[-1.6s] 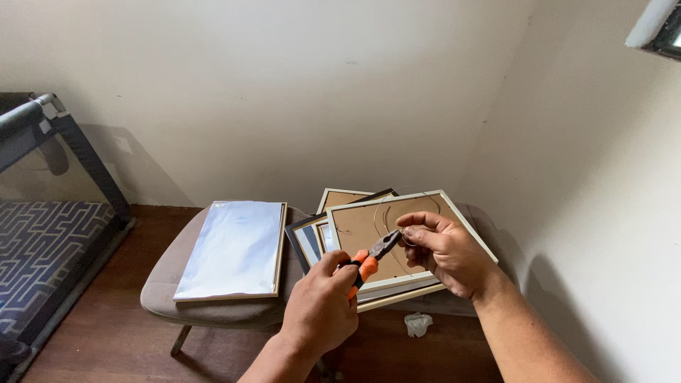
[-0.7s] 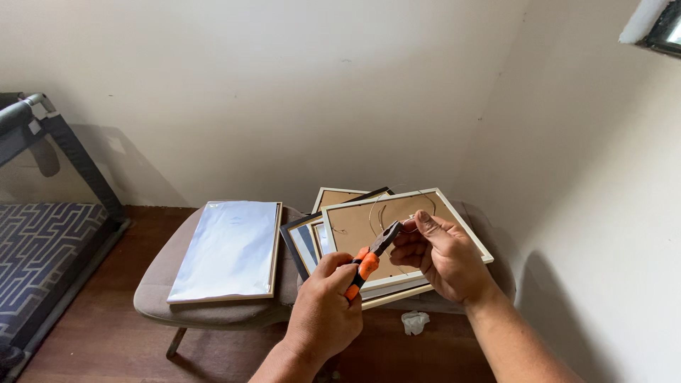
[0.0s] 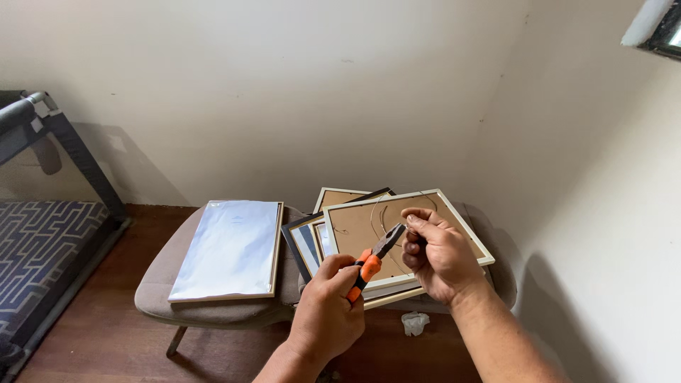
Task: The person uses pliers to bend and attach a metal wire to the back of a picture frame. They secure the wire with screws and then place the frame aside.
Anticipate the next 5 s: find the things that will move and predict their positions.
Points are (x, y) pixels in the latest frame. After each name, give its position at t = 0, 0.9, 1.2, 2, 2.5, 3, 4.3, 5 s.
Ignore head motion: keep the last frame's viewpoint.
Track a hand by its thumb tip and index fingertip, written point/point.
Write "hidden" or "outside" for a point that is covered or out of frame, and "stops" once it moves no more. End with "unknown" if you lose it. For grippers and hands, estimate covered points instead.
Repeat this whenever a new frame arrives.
orange-handled pliers: (371, 261) (369, 256) (367, 259) (351, 251) (344, 248) stops
small wire ring: (410, 224) (407, 226) (405, 225) (402, 253) (395, 257) (395, 255) (404, 249) (423, 257)
left hand: (352, 291)/(366, 271) (352, 286)/(367, 263) (355, 288)/(361, 271) (345, 269)/(344, 256) (371, 245)/(371, 238) (391, 258)/(393, 248) (400, 248)/(398, 247) (418, 257)/(418, 254)
right hand: (413, 216)/(404, 216) (415, 213)/(400, 226) (416, 213)/(398, 221) (405, 247)/(397, 246) (397, 252)/(389, 253) (400, 251)/(392, 254) (428, 258)/(427, 248) (424, 258)/(422, 252)

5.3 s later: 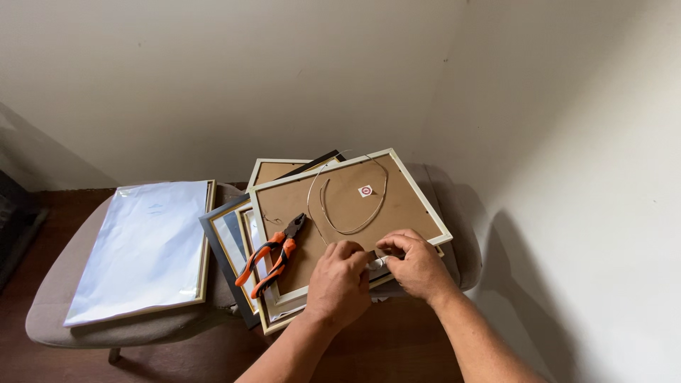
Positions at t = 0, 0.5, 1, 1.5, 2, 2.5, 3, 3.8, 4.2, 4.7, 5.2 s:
short thin wire piece: (273, 219) (273, 219) (275, 225) (275, 217) (285, 246) (283, 275) (18, 291) hidden (253, 259) (317, 252) (348, 234)
left hand: (364, 272)/(368, 263) (258, 257)/(255, 250) (218, 235)/(220, 230) (200, 226)/(204, 219) (278, 238)/(291, 237) (264, 240)/(269, 257) (32, 275)/(122, 253) unknown
right hand: (387, 257)/(380, 247) (361, 243)/(361, 233) (285, 224)/(286, 222) (280, 217)/(279, 218) (292, 248)/(283, 254) (296, 297)/(284, 312) (156, 362)/(91, 329) unknown

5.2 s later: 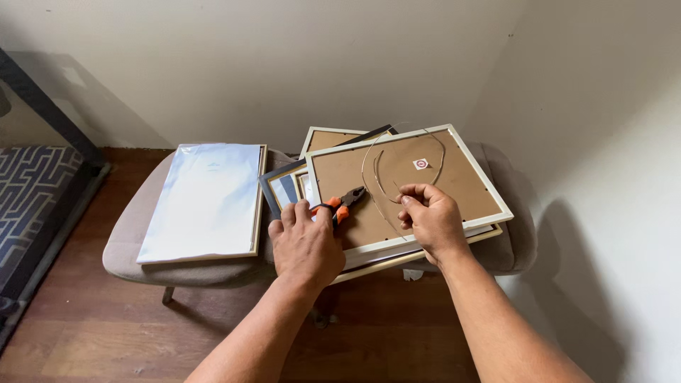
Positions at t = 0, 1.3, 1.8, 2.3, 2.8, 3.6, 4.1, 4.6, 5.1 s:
orange-handled pliers: (335, 209) (384, 197) (381, 194) (380, 197) (382, 196) (382, 195) (384, 201) (383, 185) (388, 197)
short thin wire piece: (398, 194) (419, 179) (418, 177) (416, 176) (417, 185) (416, 183) (418, 184) (422, 177) (421, 183)
left hand: (330, 244)/(325, 214) (373, 224)/(378, 202) (369, 219)/(376, 198) (369, 219)/(375, 205) (370, 211)/(374, 203) (369, 214)/(375, 206) (369, 222)/(378, 209) (369, 206)/(372, 208) (377, 216)/(381, 221)
right hand: (405, 197)/(399, 193) (426, 187)/(418, 184) (425, 185)/(418, 178) (425, 188)/(418, 177) (420, 192)/(414, 191) stops

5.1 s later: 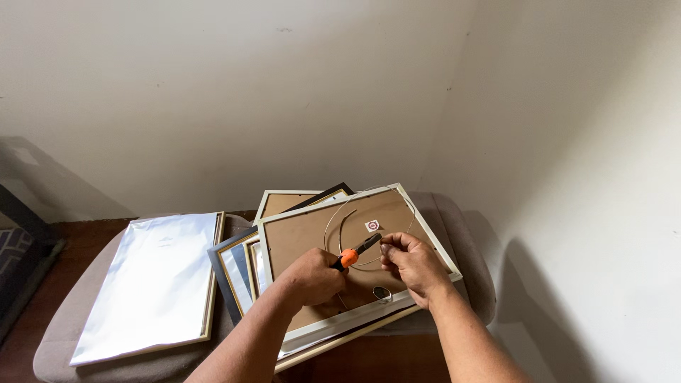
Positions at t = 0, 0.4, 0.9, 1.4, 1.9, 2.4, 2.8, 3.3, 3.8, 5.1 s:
orange-handled pliers: (348, 257) (354, 258) (358, 257) (361, 258) (360, 257) (351, 261) (338, 265) (315, 260) stops
short thin wire piece: (382, 237) (384, 239) (384, 240) (384, 238) (385, 237) (376, 242) (373, 242) (386, 242) hidden (379, 252)
left hand: (337, 279)/(343, 283) (339, 284)/(343, 284) (343, 283)/(348, 278) (349, 282)/(352, 282) (348, 283)/(352, 283) (342, 289)/(339, 280) (325, 296)/(326, 292) (305, 288)/(304, 273) (314, 278)/(309, 261) (358, 270)/(359, 265)
right hand: (385, 246)/(380, 247) (383, 249)/(377, 250) (384, 249)/(377, 252) (382, 248)/(377, 250) (388, 241)/(386, 236) (378, 251)/(379, 247) (378, 246)/(378, 243) (387, 247)/(388, 249) (369, 256)/(363, 255) (387, 276)/(383, 263)

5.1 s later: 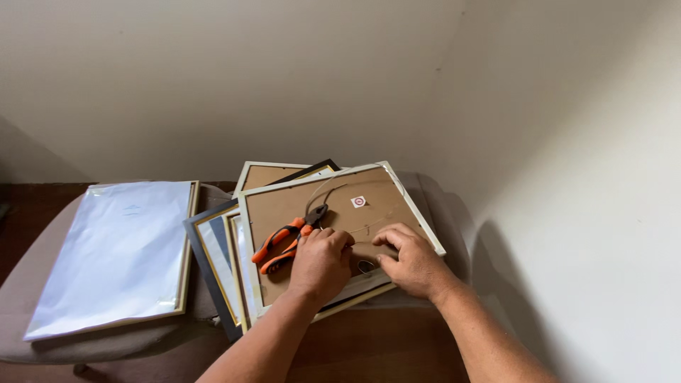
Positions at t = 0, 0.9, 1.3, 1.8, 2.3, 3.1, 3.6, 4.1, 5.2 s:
left hand: (349, 250)/(350, 245) (344, 259)/(346, 257) (345, 262)/(349, 260) (348, 266)/(352, 263) (350, 267)/(356, 266) (351, 265)/(357, 265) (355, 265)/(359, 264) stops
right hand: (378, 257)/(374, 244) (376, 282)/(375, 267) (376, 279)/(378, 268) (377, 281)/(378, 268) (375, 284)/(378, 268) (374, 281)/(372, 263) (371, 282)/(370, 268) (374, 280)/(373, 264) (376, 271)/(378, 272)

